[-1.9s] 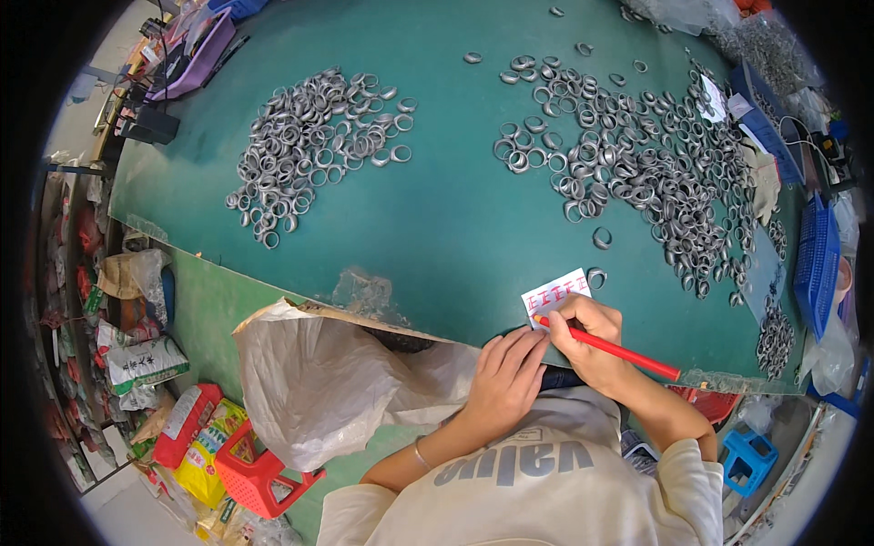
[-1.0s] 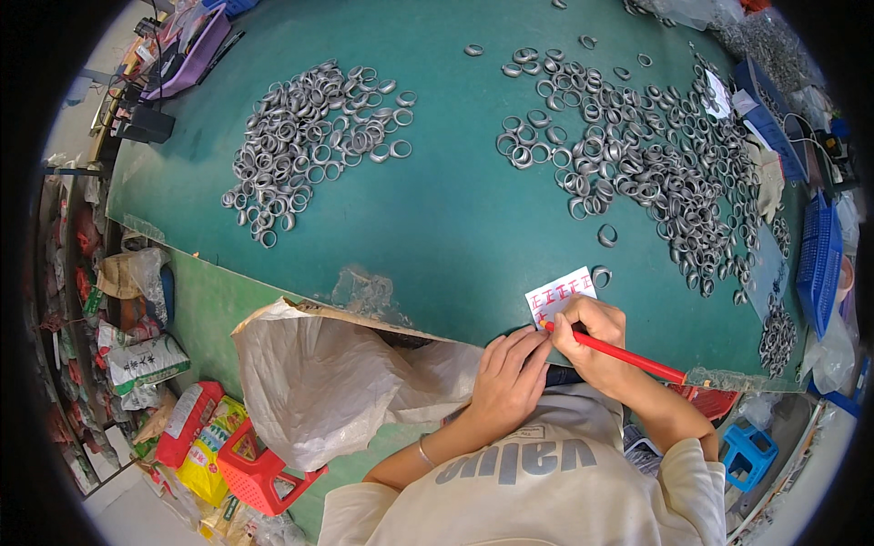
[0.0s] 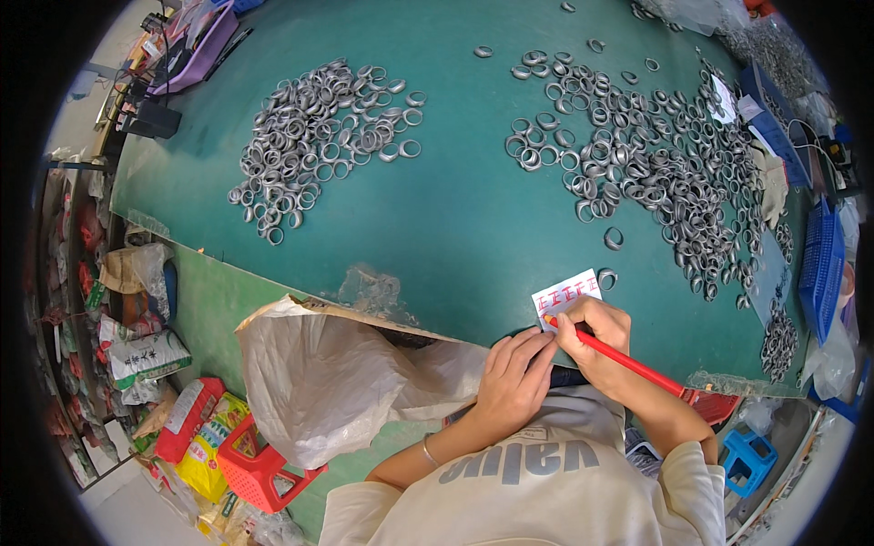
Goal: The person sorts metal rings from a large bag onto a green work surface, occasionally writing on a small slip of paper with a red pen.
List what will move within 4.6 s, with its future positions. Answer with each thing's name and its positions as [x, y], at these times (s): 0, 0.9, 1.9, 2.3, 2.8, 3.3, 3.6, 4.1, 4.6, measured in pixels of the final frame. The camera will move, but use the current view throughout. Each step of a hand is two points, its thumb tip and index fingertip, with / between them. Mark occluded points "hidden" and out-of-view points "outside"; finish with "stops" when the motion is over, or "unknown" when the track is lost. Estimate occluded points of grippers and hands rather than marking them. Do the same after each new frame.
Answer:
red pen: [619, 358] [619, 357] [626, 340] [617, 352] [618, 347] [620, 345] [621, 347] [656, 325] [668, 357]
left hand: [544, 370]/[555, 341] [544, 368]/[556, 339] [543, 366]/[557, 337] [546, 365]/[554, 335] [546, 366]/[555, 337] [545, 365]/[555, 340] [545, 365]/[555, 340] [546, 346]/[541, 302] [546, 318]/[546, 281]
right hand: [556, 319]/[572, 327] [557, 319]/[574, 328] [565, 308]/[577, 322] [556, 315]/[571, 325] [556, 314]/[571, 324] [557, 315]/[574, 326] [558, 314]/[576, 326] [604, 285]/[597, 300] [630, 309]/[635, 278]

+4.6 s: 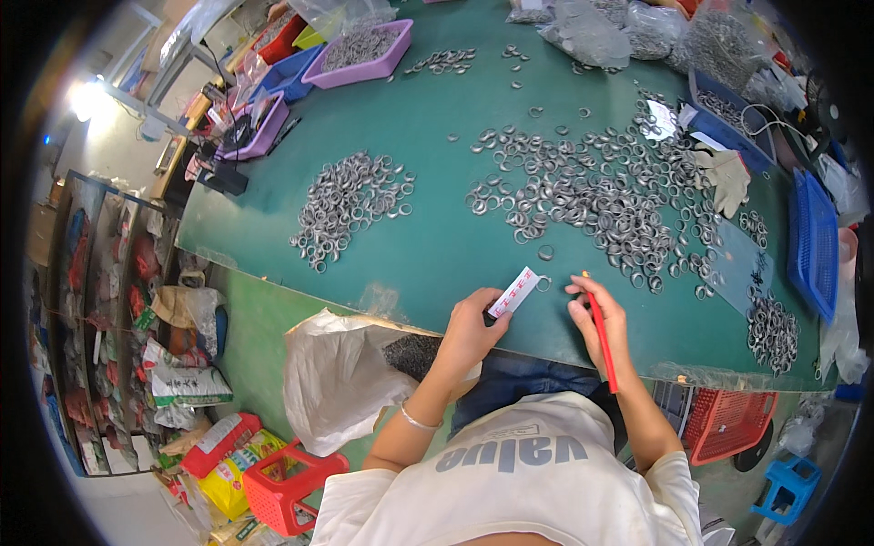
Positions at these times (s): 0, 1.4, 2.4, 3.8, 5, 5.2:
red pen: [601, 334] [758, 216] stops
white paper slip with red tally marks: [513, 292] [754, 197] stops
left hand: [508, 322]/[505, 294] [508, 302]/[508, 285] [395, 250]/[356, 235] [480, 383]/[472, 360] [496, 386]/[496, 378] [495, 385]/[496, 380]
right hand: [570, 305]/[572, 280] [771, 209]/[773, 210] [390, 224]/[392, 199] [436, 257]/[418, 225] [465, 253]/[459, 238] [475, 259]/[465, 241]

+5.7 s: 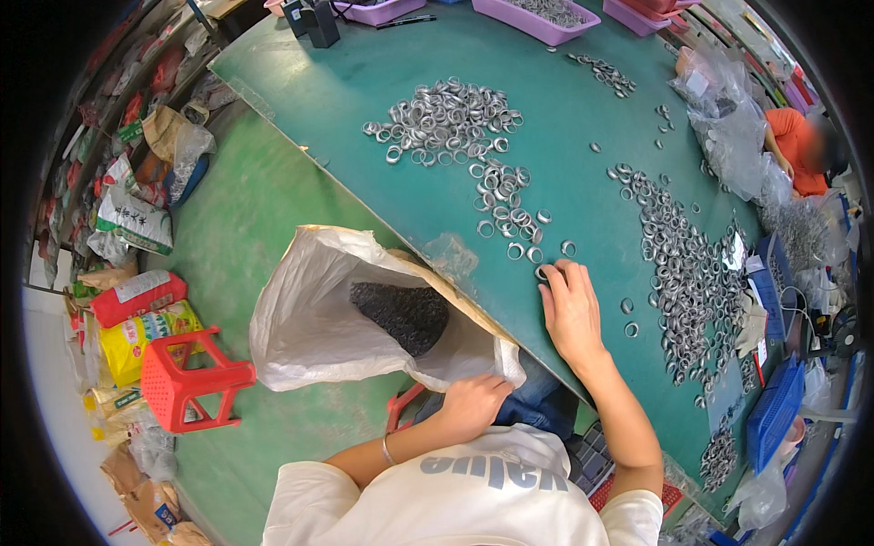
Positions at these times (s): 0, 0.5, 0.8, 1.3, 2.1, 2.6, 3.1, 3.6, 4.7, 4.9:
left hand: [503, 399]/[505, 390] [500, 397]/[513, 385] [503, 397]/[512, 386] [515, 357]/[521, 331] [471, 347]/[479, 322] [503, 332]/[522, 327] [469, 325]/[485, 325] [450, 332]/[455, 310] [457, 336]/[460, 312] [482, 330]/[495, 315]
right hand: [543, 291]/[545, 267] [543, 293]/[540, 270] [530, 286]/[535, 266] [545, 275]/[544, 262] [549, 250]/[550, 240] [557, 264]/[565, 253] [533, 266]/[538, 250] [533, 270]/[539, 263] [539, 233]/[542, 222] [547, 242]/[554, 240]

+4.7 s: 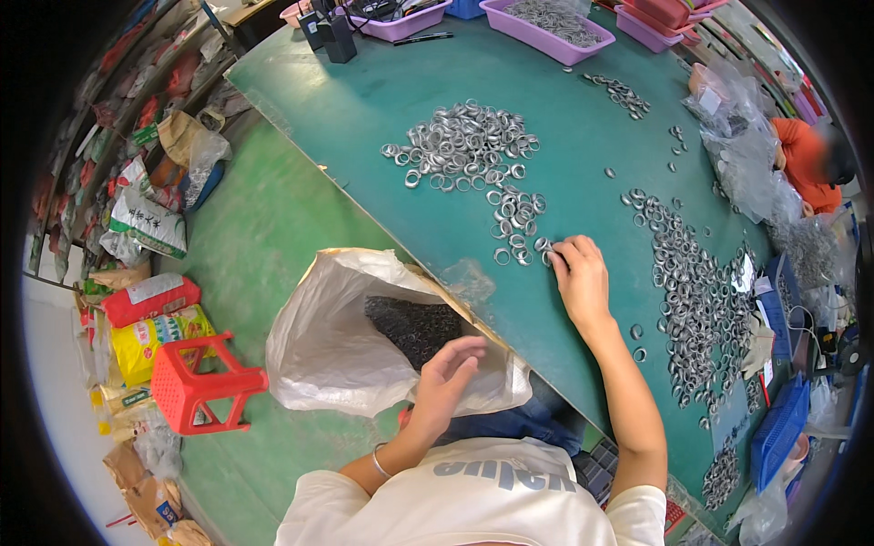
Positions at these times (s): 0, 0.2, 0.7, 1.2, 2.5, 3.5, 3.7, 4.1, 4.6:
left hand: [472, 359]/[475, 336] [496, 354]/[509, 339] [477, 355]/[490, 342] [470, 365]/[474, 343] [470, 344]/[488, 333] [447, 352]/[441, 330] [460, 342]/[474, 327] [471, 331]/[489, 324] [462, 337]/[478, 328]
right hand: [554, 259]/[557, 249] [561, 269]/[568, 266] [546, 292]/[556, 275] [566, 260]/[572, 253] [508, 327]/[509, 316] [531, 279]/[539, 270] [491, 329]/[499, 316] [502, 261]/[514, 252] [512, 257]/[521, 242]

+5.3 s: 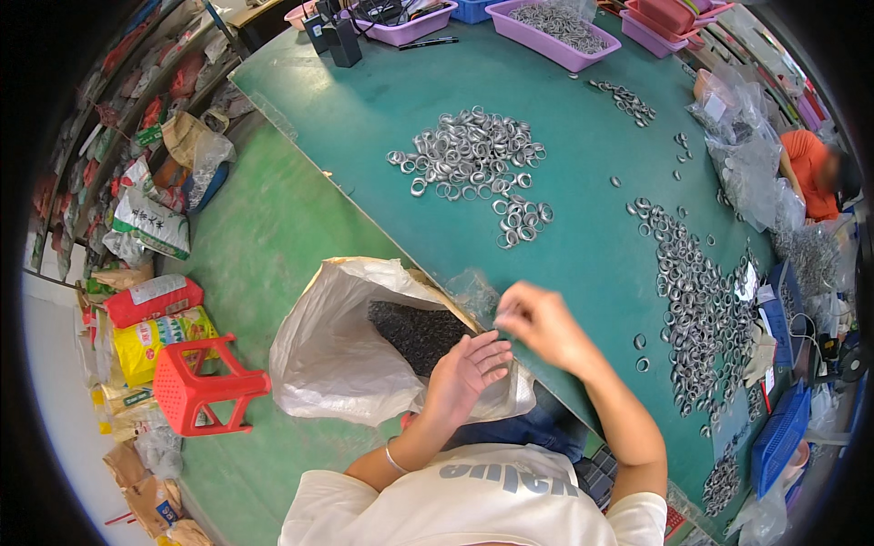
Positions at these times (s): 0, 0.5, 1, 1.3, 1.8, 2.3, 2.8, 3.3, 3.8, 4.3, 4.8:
left hand: [479, 341]/[496, 332] [447, 358]/[439, 340] [463, 360]/[465, 340] [465, 353]/[471, 335] [459, 341]/[474, 327] [451, 357]/[444, 342] [456, 346]/[470, 328] [441, 353]/[455, 351] [466, 343]/[486, 333] [441, 357]/[446, 356] [459, 360]/[453, 342]
right hand: [502, 319]/[507, 308] [528, 247]/[534, 240] [521, 247]/[528, 242] [510, 257]/[517, 252] [485, 338]/[487, 325] [535, 234]/[542, 225] [507, 301]/[514, 290] [536, 233]/[547, 215] [511, 304]/[512, 295] [547, 214]/[550, 203] [540, 215]/[539, 209]

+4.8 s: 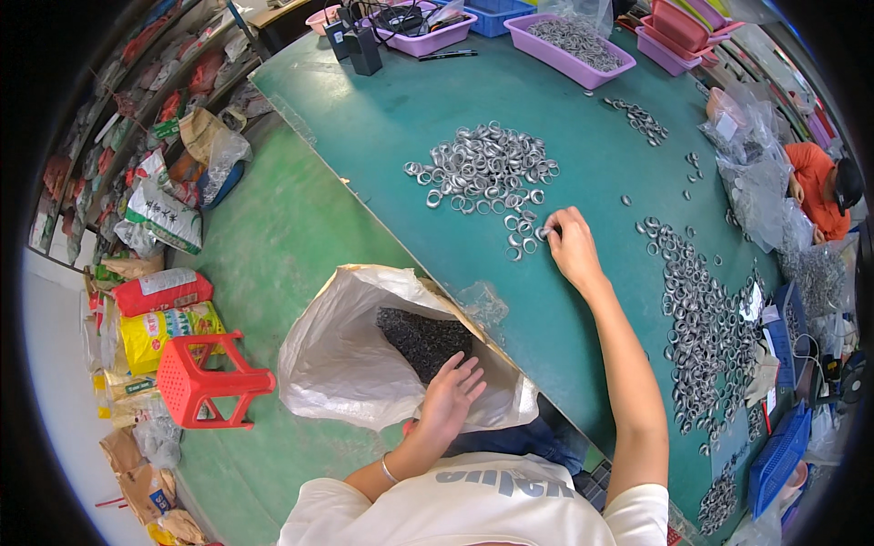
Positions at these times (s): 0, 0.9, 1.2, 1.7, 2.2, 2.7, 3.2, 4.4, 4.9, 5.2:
bunch of silver metal rings: hidden [504, 197] [536, 237] [556, 284] stops
left hand: [467, 369]/[461, 352] [505, 227]/[482, 188] [533, 272]/[529, 232] [515, 304]/[535, 282] [537, 398]/[553, 388] [531, 392]/[542, 372] [456, 374]/[460, 363] [490, 370]/[502, 357] [464, 377]/[474, 374] [476, 378]/[477, 364]
right hand: [552, 232]/[551, 225] [518, 205]/[526, 182] [546, 257]/[549, 233] [601, 299]/[608, 282] [592, 284]/[599, 283] [583, 298]/[588, 294] [593, 284]/[598, 272] [527, 364]/[529, 350] [586, 269]/[592, 265] [573, 275]/[568, 262]

